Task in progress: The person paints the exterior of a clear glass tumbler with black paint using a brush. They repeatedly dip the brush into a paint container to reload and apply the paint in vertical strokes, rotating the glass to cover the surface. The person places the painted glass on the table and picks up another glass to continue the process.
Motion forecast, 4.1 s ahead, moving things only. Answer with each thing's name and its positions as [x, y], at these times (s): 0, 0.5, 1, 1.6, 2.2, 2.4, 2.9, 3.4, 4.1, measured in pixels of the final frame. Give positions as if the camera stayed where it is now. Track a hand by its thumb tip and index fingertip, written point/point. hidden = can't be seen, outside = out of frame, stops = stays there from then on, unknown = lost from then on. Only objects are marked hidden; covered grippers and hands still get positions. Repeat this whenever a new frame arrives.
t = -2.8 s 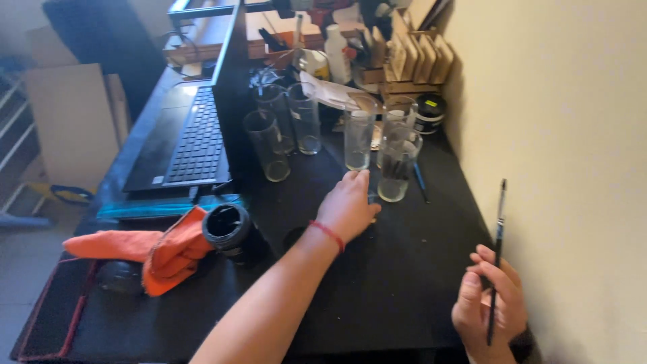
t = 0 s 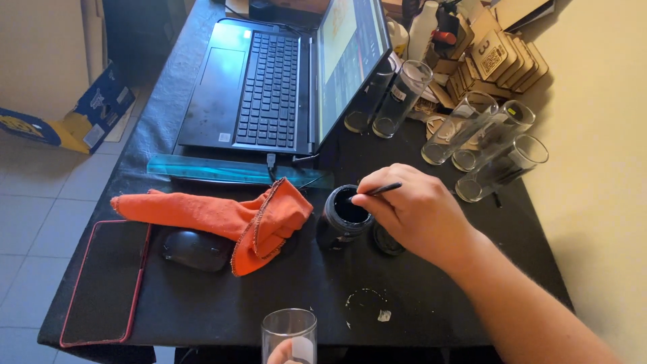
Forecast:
black-handled paintbrush: [372, 192] [370, 191] [487, 176] outside outside outside outside outside outside
clear glass tumbler: hidden hidden [295, 341] outside outside outside outside outside outside
right hand: [355, 199]/[361, 192] [352, 207]/[357, 202] [492, 157]/[480, 172] outside outside outside outside outside outside

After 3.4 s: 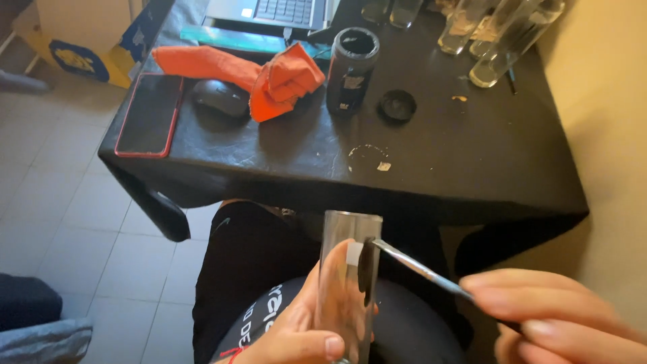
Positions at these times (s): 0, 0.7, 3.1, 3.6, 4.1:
black-handled paintbrush: [460, 291] [460, 325] hidden [382, 335] [448, 342]
clear glass tumbler: [347, 288] [348, 291] [323, 299] [341, 287] [336, 290]
left hand: [339, 344]/[353, 244] [357, 338]/[349, 243] [351, 357]/[318, 257] [362, 323]/[329, 248] [333, 344]/[349, 259]
right hand: [515, 349]/[535, 321] outside/[505, 345] unknown

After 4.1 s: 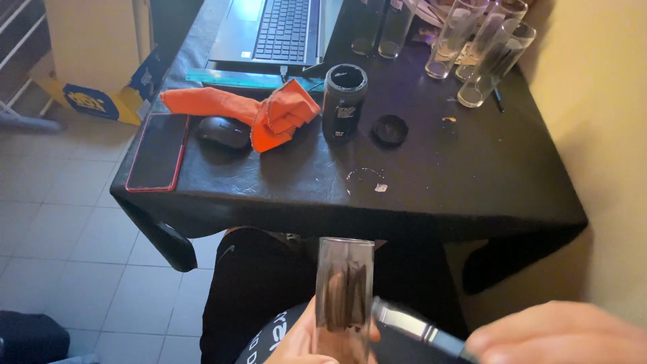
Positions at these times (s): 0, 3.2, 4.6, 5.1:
black-handled paintbrush: [450, 345] [468, 330] [468, 358] [438, 359]
clear glass tumbler: [344, 303] [354, 312] [361, 308] [363, 309]
left hand: [343, 354]/[355, 274] [327, 363]/[380, 321] outside/[363, 268] outside/[352, 266]
right hand: outside outside/[509, 352] outside/[478, 350] unknown

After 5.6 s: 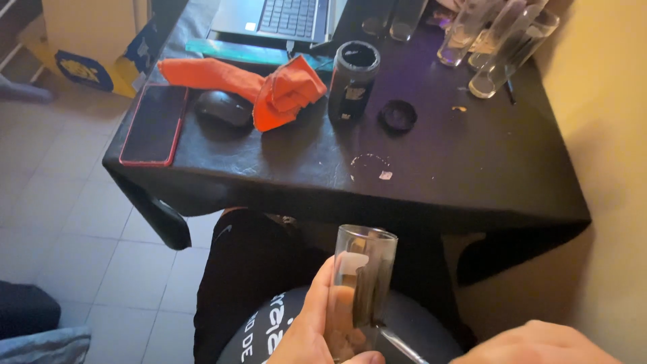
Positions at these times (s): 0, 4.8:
clear glass tumbler: [360, 295] [494, 29]
black paint jar: [353, 82] [447, 82]
left hand: [392, 350]/[356, 251] [455, 105]/[432, 71]

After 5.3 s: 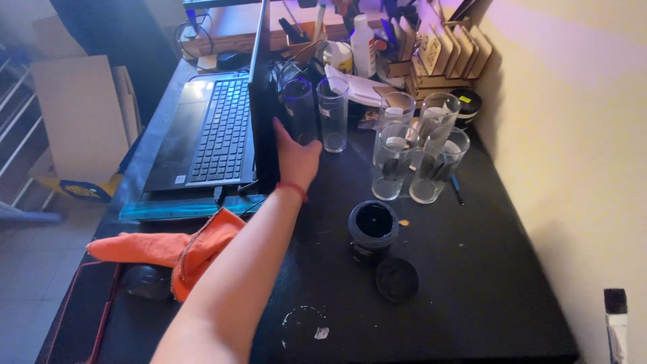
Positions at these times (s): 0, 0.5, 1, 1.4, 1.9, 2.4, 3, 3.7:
black-handled paintbrush: hidden [530, 299] [440, 229] [393, 207] [392, 211] [404, 203] [482, 189] [374, 362]
clear glass tumbler: [301, 111] [307, 131] [276, 274] [281, 290] [285, 291] [284, 290] [283, 285] [282, 344]
left hand: [315, 143]/[273, 120] [322, 150]/[303, 127] [307, 295]/[278, 255] [314, 306]/[283, 263] [316, 313]/[283, 264] [317, 311]/[284, 264] [311, 313]/[288, 271] [275, 359]/[318, 327]

